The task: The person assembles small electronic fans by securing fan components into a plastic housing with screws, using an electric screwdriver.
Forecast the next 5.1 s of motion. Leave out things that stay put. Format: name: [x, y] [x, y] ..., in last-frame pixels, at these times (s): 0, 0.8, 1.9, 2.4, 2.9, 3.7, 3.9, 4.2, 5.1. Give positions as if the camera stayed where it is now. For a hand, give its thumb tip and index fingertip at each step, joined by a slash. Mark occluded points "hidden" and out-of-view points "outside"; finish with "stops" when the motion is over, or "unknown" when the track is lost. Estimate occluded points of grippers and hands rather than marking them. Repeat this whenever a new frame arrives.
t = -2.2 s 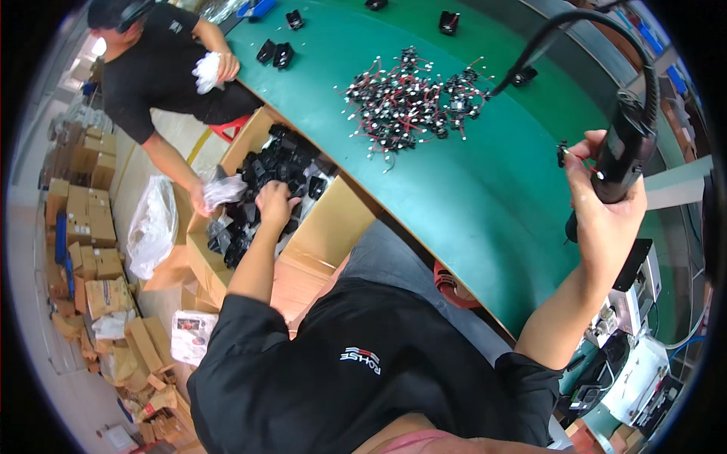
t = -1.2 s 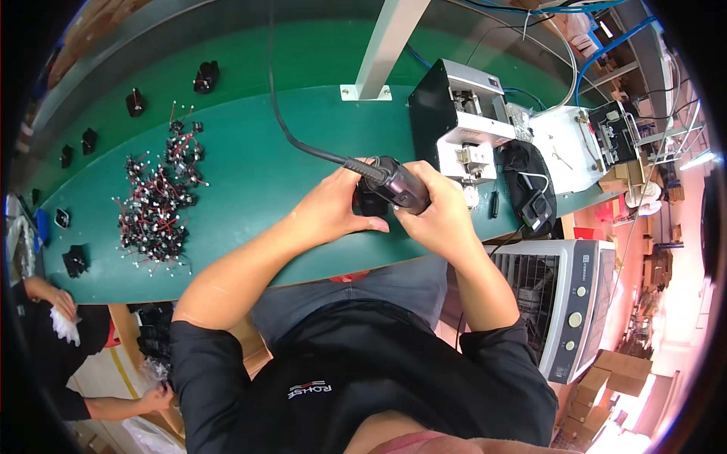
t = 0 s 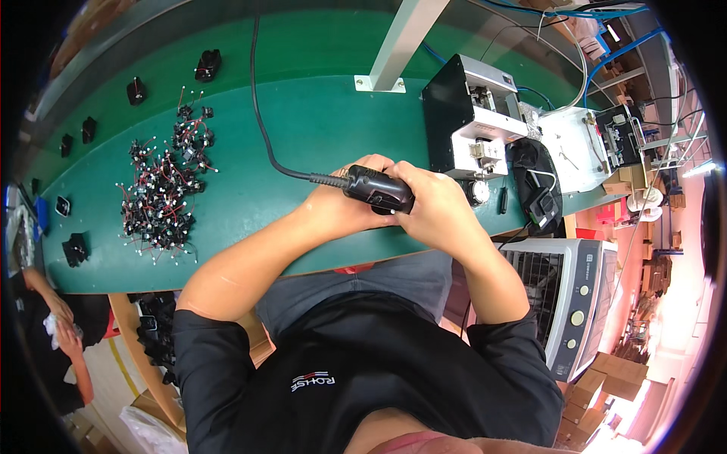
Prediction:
black corded electric screwdriver: [382, 191] [580, 160] [517, 166] [487, 161] [479, 159] [565, 130] [558, 144] [512, 171] [488, 173]
black plastic fan housing: [390, 182] [393, 190] [394, 201] [394, 203] [394, 204] [394, 201] [394, 201] [395, 201] [395, 207]
small circuit board with wires: hidden [400, 197] [400, 205] [399, 208] [398, 210] stops
right hand: [399, 206]/[393, 177] [621, 188]/[576, 122] [586, 212]/[496, 114] [558, 197]/[444, 122] [534, 198]/[425, 137] [611, 143]/[553, 100] [613, 164]/[545, 112] [583, 207]/[479, 132] [539, 210]/[443, 151]

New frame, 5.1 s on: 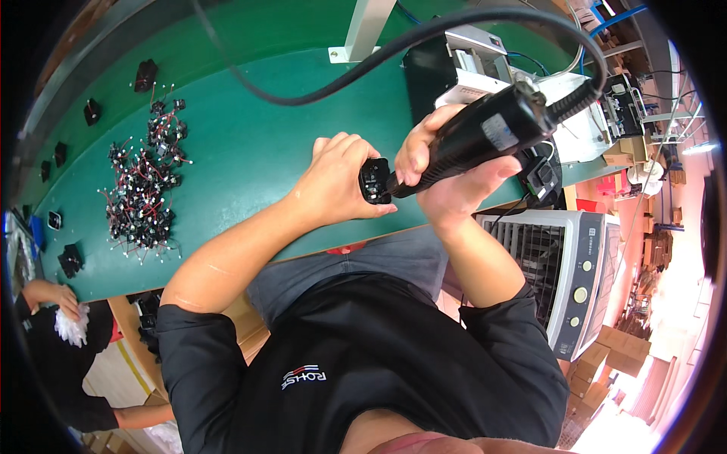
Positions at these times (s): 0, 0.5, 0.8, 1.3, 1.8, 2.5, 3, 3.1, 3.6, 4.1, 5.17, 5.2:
black corded electric screwdriver: [471, 138] [537, 78] outside [271, 19] [178, 81] [274, 36] [332, 18] [337, 12] outside [356, 3] [284, 61] [282, 61]
black plastic fan housing: [375, 182] [365, 154] [250, 33] [171, 50] stops
black plastic fan housing: hidden hidden hidden hidden hidden hidden [162, 327] [148, 325] [277, 69] [277, 75] [285, 93] [285, 93]
small circuit board with wires: [375, 188] [366, 162] [289, 107] [172, 40] hidden hidden hidden hidden hidden hidden hidden hidden
small circuit board with wires: hidden hidden hidden hidden hidden [255, 64] [283, 53] [285, 47] [317, 18] [290, 40] hidden hidden
left hand: [386, 210]/[374, 161] [377, 182]/[366, 125] [270, 54]/[243, 21] [249, 227]/[241, 200] [206, 341]/[200, 339] [200, 280]/[181, 285] [155, 318]/[147, 308] [143, 326]/[133, 304] [304, 80]/[284, 48] [271, 83]/[279, 51] [316, 106]/[278, 55] [315, 106]/[278, 56]
right hand: [532, 179]/[420, 117] [627, 135]/[488, 13] outside [232, 52]/[252, 34] [192, 101]/[183, 70] [247, 69]/[244, 33] [295, 43]/[292, 1] [301, 38]/outside [332, 23]/outside [308, 32]/outside [300, 79]/[277, 42] [300, 80]/[276, 44]

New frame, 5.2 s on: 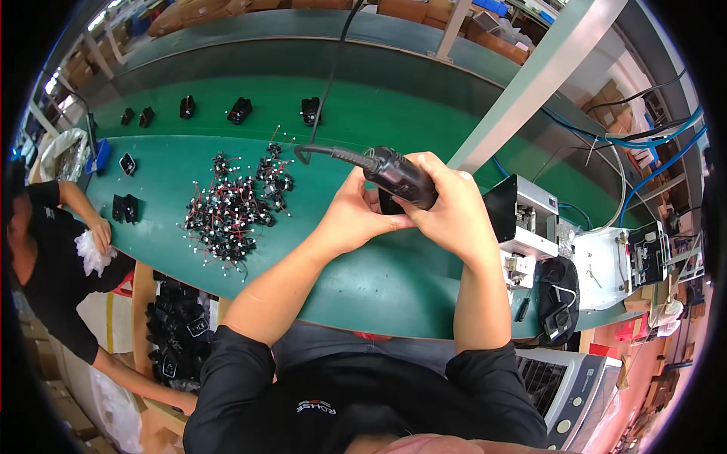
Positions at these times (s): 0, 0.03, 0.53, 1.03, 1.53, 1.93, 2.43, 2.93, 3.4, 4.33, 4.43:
black corded electric screwdriver: [403, 182] [401, 181] [446, 174] [602, 267] [585, 250] [587, 253] [534, 271] [512, 270] [503, 272] [586, 252] [586, 250]
black plastic fan housing: [390, 201] [389, 201] [401, 204] [429, 272] [425, 277] stops
small circuit board with wires: hidden hidden [400, 213] [426, 278] [423, 279] [426, 285] [428, 289] [427, 292] [426, 291] stops
left hand: [409, 222]/[393, 167] [408, 222]/[394, 167] [415, 240]/[404, 183] [427, 297]/[439, 255] [425, 307]/[436, 261] [427, 312]/[437, 263] stops
right hand: [408, 200]/[404, 165] [408, 200]/[402, 165] [437, 199]/[444, 165] [637, 292]/[609, 229] [623, 268]/[581, 216] [627, 265]/[584, 218] [586, 308]/[524, 225] [559, 303]/[491, 229] [546, 309]/[481, 241] [626, 267]/[582, 222] [626, 262]/[582, 222]

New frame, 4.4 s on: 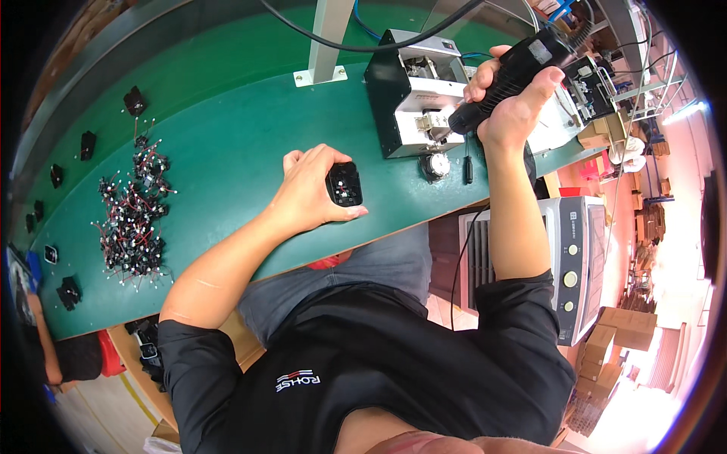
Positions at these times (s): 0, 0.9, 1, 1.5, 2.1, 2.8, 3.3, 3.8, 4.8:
black corded electric screwdriver: [510, 78] [439, 130] [436, 129] [523, 101] [520, 123] [504, 119] [514, 119] [519, 93] [434, 126]
right hand: [569, 80]/[492, 52] [516, 138]/[400, 101] [513, 135]/[401, 100] [606, 145]/[517, 52] [570, 132]/[510, 93] [555, 126]/[495, 92] [565, 127]/[505, 89] [580, 109]/[505, 58] [513, 134]/[399, 97]

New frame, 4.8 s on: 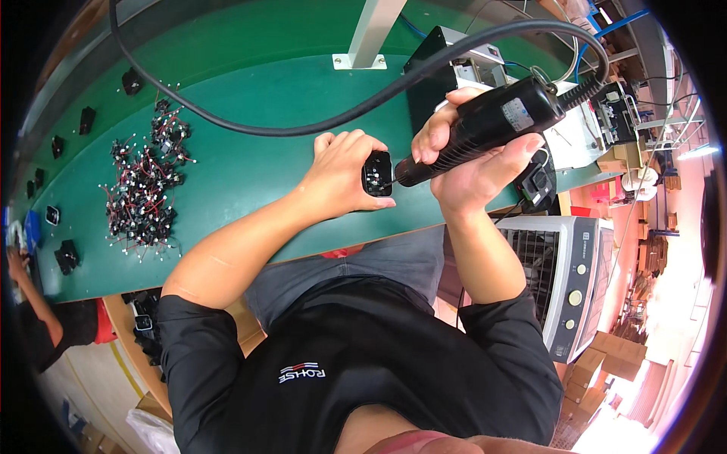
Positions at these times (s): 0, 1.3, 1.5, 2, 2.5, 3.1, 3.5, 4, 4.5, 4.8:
black corded electric screwdriver: [482, 129] [550, 34] [526, 16] [488, 8] [187, 82] [176, 63] [146, 68] [287, 134] [534, 295] [477, 171]
black plastic fan housing: hidden [314, 110] [270, 85] [189, 47] stops
black plastic fan housing: hidden hidden hidden hidden hidden [213, 331] [205, 334] [150, 345] [191, 322] [249, 297]
right hand: [555, 151]/[449, 95] [667, 108]/outside [639, 80]/outside [600, 10]/outside [179, 103]/[187, 80] [182, 92]/[187, 59] [119, 108]/[138, 78] [495, 135]/[495, 83] [527, 301]/[556, 218] [418, 219]/[427, 105]

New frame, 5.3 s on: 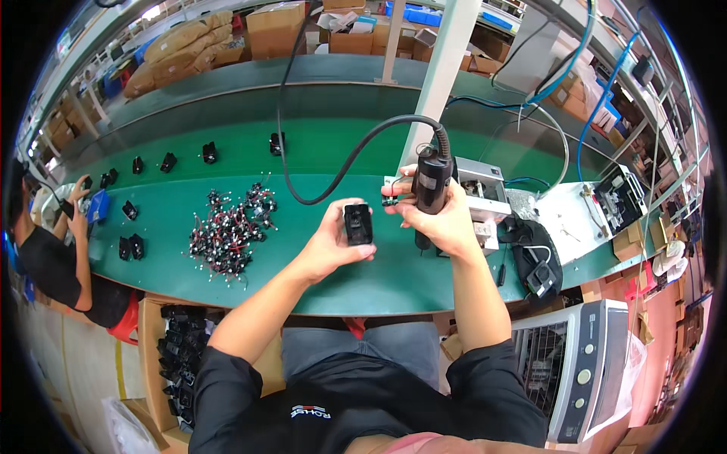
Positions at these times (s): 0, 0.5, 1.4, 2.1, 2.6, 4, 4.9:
black corded electric screwdriver: [431, 193] [400, 194] [383, 228] [416, 203] [543, 201] [463, 224] [525, 209]
black plastic fan housing: [358, 224] [363, 216] [364, 224] [370, 228] [404, 258] [410, 275] [407, 274]
small circuit board with wires: [390, 201] [376, 213] hidden [371, 235] [404, 265] [409, 281] [405, 280]
left hand: [371, 250]/[360, 203] [377, 239]/[364, 196] [376, 247]/[371, 201] [382, 250]/[372, 206] [405, 280]/[412, 243] [413, 298]/[416, 258] [410, 296]/[415, 256]
right hand: [401, 209]/[402, 170] [379, 220]/[382, 189] [386, 236]/[375, 208] [398, 228]/[404, 203] [574, 201]/[539, 170] [503, 240]/[438, 199] [568, 235]/[509, 171]

